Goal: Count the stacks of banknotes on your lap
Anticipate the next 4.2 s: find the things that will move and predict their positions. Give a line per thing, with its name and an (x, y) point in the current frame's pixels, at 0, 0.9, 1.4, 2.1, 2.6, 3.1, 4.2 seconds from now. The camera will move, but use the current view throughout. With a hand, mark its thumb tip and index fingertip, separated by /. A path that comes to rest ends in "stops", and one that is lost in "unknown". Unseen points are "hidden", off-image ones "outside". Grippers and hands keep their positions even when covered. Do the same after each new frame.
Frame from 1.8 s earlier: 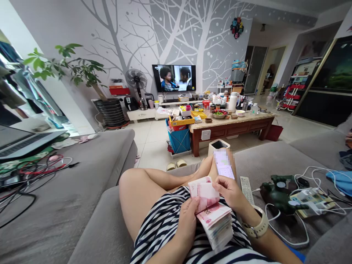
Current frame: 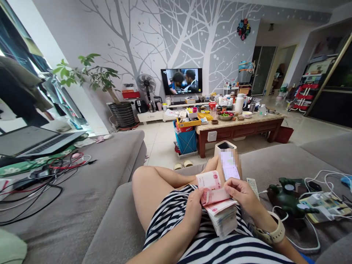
left hand: (204, 188)/(211, 194) (200, 192)/(207, 196) (204, 191)/(210, 198) (204, 192)/(210, 195) (204, 189)/(212, 194) (204, 190)/(211, 196) (204, 195)/(211, 197)

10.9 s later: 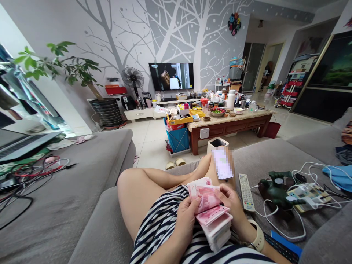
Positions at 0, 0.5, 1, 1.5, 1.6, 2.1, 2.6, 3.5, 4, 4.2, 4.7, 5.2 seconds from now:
left hand: (203, 197)/(205, 198) (195, 192)/(202, 196) (196, 193)/(202, 197) (196, 192)/(203, 194) (197, 193)/(203, 194) (202, 197)/(203, 195) (193, 193)/(199, 195) (195, 194)/(201, 196) (195, 193)/(201, 195) (195, 191)/(201, 196) (198, 193)/(202, 194) (202, 196)/(204, 197)

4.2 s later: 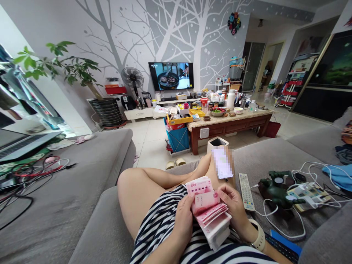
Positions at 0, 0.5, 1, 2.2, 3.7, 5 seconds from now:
stack of banknotes: (210, 210) (208, 210) (210, 211) (210, 211) (204, 207) (190, 204)
left hand: (195, 191)/(201, 195) (198, 193)/(202, 193) (202, 196)/(204, 196) (197, 192)/(203, 193) (190, 187)/(197, 192) (182, 186)/(184, 188)
right hand: (218, 191)/(219, 199) (216, 192)/(218, 199) (214, 190)/(217, 196) (216, 189)/(217, 197) (208, 182)/(211, 190) unknown

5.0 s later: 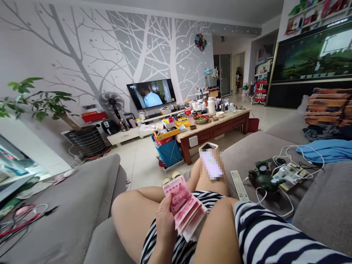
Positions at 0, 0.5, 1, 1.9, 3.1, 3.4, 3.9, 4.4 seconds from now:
stack of banknotes: (184, 207) (186, 209) (176, 205) (192, 210) (184, 201) (187, 191) (187, 192) (187, 199)
left hand: (174, 192)/(178, 195) (178, 194)/(179, 197) (172, 195)/(176, 200) (175, 197)/(182, 196) (173, 195)/(182, 192) (175, 193)/(184, 189) (190, 202)/(189, 194) (192, 207)/(195, 203)

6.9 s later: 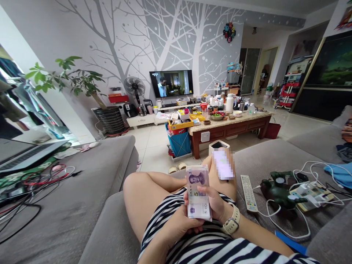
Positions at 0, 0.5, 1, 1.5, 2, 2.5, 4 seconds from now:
left hand: (205, 222)/(204, 219) (208, 221)/(205, 221) (205, 218)/(205, 221) (203, 218)/(205, 222) (202, 218)/(206, 220) (197, 220)/(200, 209) (195, 192)/(200, 188)
right hand: (198, 187)/(187, 193) (199, 185)/(187, 188) (199, 184)/(187, 183) (194, 190)/(186, 196) (194, 187)/(187, 187) (204, 177)/(201, 172) unknown

